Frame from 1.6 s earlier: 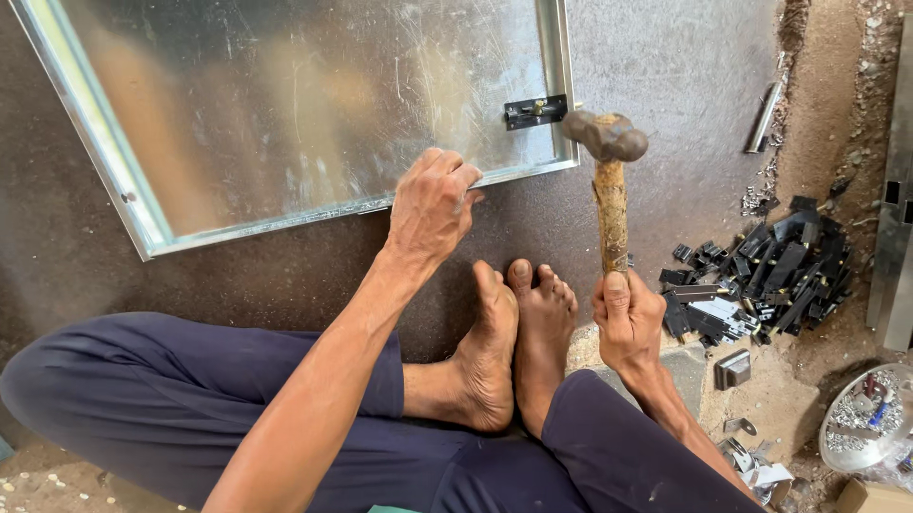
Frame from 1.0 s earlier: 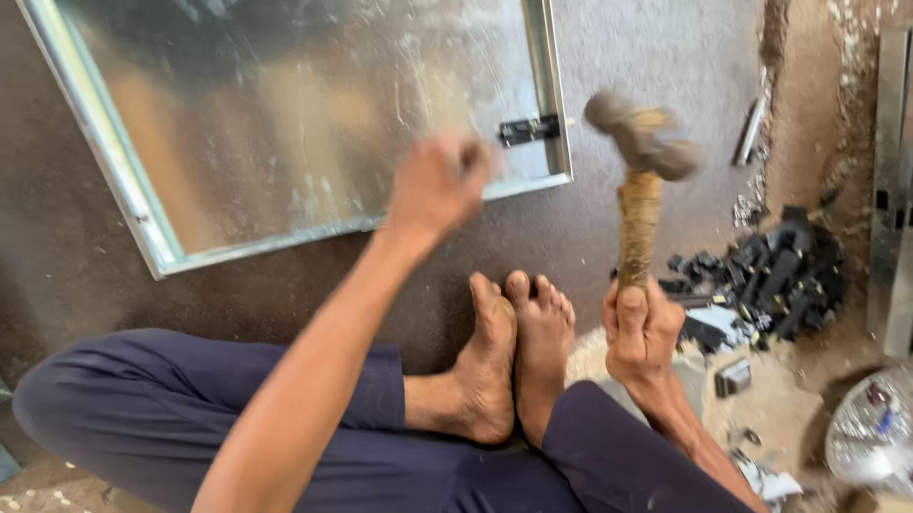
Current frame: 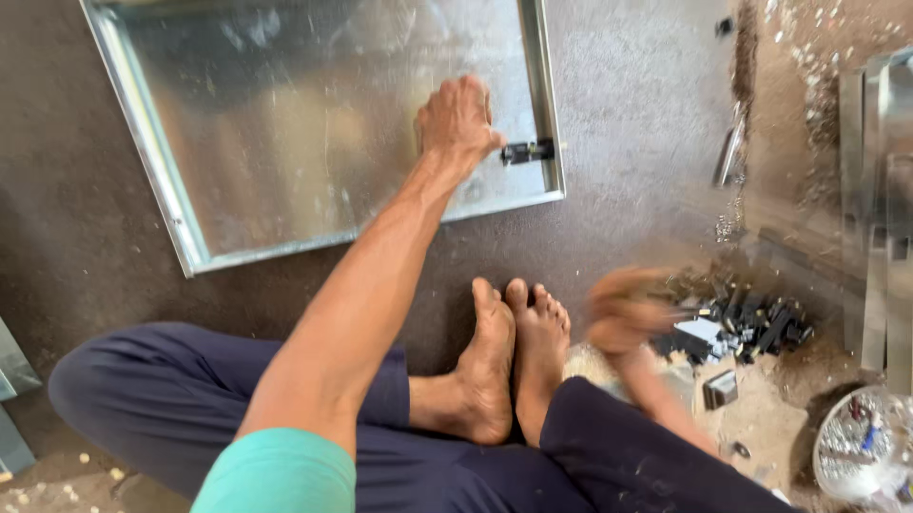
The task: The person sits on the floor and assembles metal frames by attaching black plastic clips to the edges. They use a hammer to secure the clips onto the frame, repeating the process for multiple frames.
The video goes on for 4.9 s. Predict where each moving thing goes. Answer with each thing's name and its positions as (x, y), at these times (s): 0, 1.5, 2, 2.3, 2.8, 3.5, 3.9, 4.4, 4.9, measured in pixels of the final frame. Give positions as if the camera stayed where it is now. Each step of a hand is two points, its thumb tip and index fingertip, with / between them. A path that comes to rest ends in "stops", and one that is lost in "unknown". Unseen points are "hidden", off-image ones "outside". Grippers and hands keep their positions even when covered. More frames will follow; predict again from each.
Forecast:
shallow rectangular sheet-metal frame: (335, 103) (354, 91) (290, 163) stops
wooden-handled ball-peen hammer: (742, 264) (626, 277) stops
black latch clip with brass pin: hidden hidden hidden hidden (515, 215) (455, 173) (434, 122) (454, 95) (453, 84)
left hand: (485, 131)/(476, 125) (471, 120)/(423, 80) (494, 293)/(475, 270) (429, 252)/(409, 246) (514, 220)/(509, 212) (418, 189)/(422, 161) (409, 146)/(410, 133) (439, 130)/(435, 110) (439, 122)/(434, 103)
right hand: (591, 301)/(581, 313) (490, 270)/(512, 226) (585, 255)/(591, 232) (721, 262)/(759, 245) (616, 276)/(612, 274) (717, 200)/(716, 199) (696, 182)/(701, 186) (580, 144)/(604, 114) (468, 128)/(480, 126)

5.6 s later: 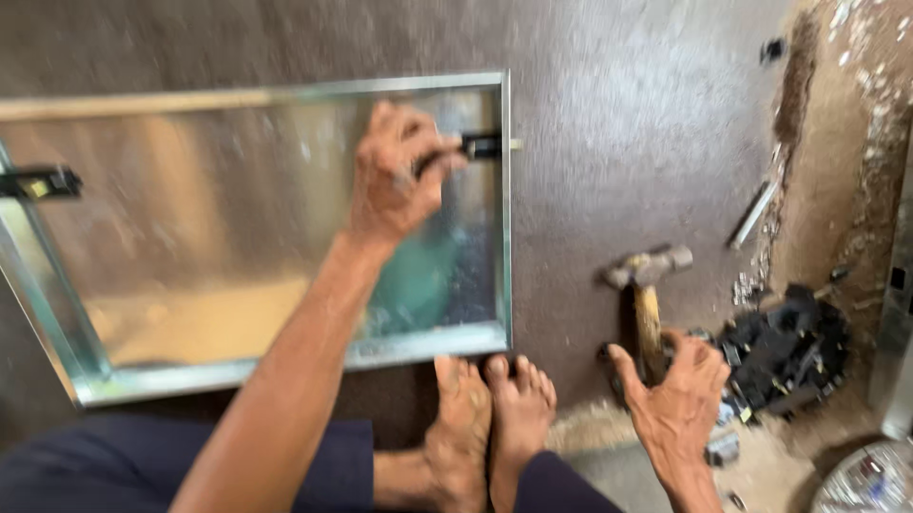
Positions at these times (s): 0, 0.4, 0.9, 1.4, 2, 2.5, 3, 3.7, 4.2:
wooden-handled ball-peen hammer: (649, 321) (653, 238) (577, 208) (639, 320) (649, 352) (630, 308) (592, 222) (847, 344) (639, 277)
thin shiny steel rod punch: (753, 214) (753, 214) (753, 214) (753, 214) (611, 111) (487, 93) (489, 104) (690, 309) (690, 309)
short thick dark steel punch: (630, 382) (630, 382) (630, 382) (630, 382) (630, 382) hidden hidden hidden (446, 73)
left hand: (462, 155)/(455, 137) (454, 161)/(453, 153) (452, 159)/(446, 149) (598, 191)/(605, 167) (642, 129)/(626, 88) (485, 101)/(498, 87) (497, 104)/(503, 88) (620, 380)/(631, 378) (464, 125)/(466, 91)
right hand: (622, 335)/(668, 314) (633, 332)/(644, 320) (572, 260)/(579, 280) (643, 383)/(642, 401) (651, 412)/(652, 421) (643, 379)/(621, 391) (623, 317)/(618, 346) (804, 416)/(759, 421) (638, 354)/(623, 372)

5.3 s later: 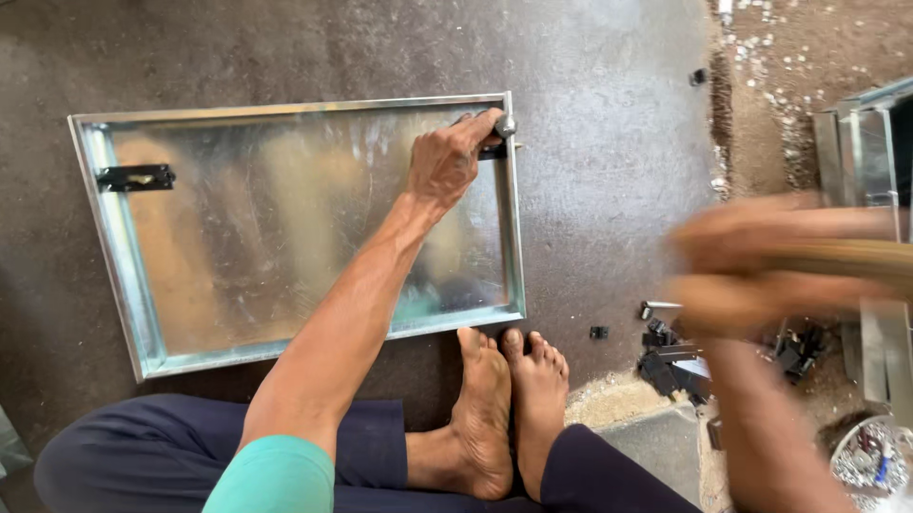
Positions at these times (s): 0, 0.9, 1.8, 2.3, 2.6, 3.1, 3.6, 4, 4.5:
shallow rectangular sheet-metal frame: (307, 232) (328, 227) (331, 153) (332, 241) (332, 241) (346, 228) (344, 221) (347, 231) (347, 237)
wooden-handled ball-peen hammer: (835, 259) (696, 328) (696, 328) (696, 328) (641, 340) (549, 193) (557, 179) (539, 190) (610, 152)
black latch clip with brass pin: (491, 150) (491, 150) (513, 101) (486, 150) (486, 150) (505, 148) stops
short thick dark steel punch: (504, 127) (577, 318) stops
left hand: (486, 137)/(500, 121) (478, 157)/(466, 147) (416, 227)/(394, 225) (437, 338)/(419, 334) (416, 277)/(404, 264) (486, 142)/(457, 101) (488, 140)/(458, 107) (484, 149)/(451, 94) (484, 152)/(451, 94)
right hand: (665, 247)/(635, 258) (722, 248)/(729, 246) (496, 180)/(496, 159) (630, 358)/(659, 333) (660, 371)/(676, 358) (583, 290)/(579, 299) (596, 294)/(592, 318) (581, 282)/(572, 301) (629, 268)/(608, 277)

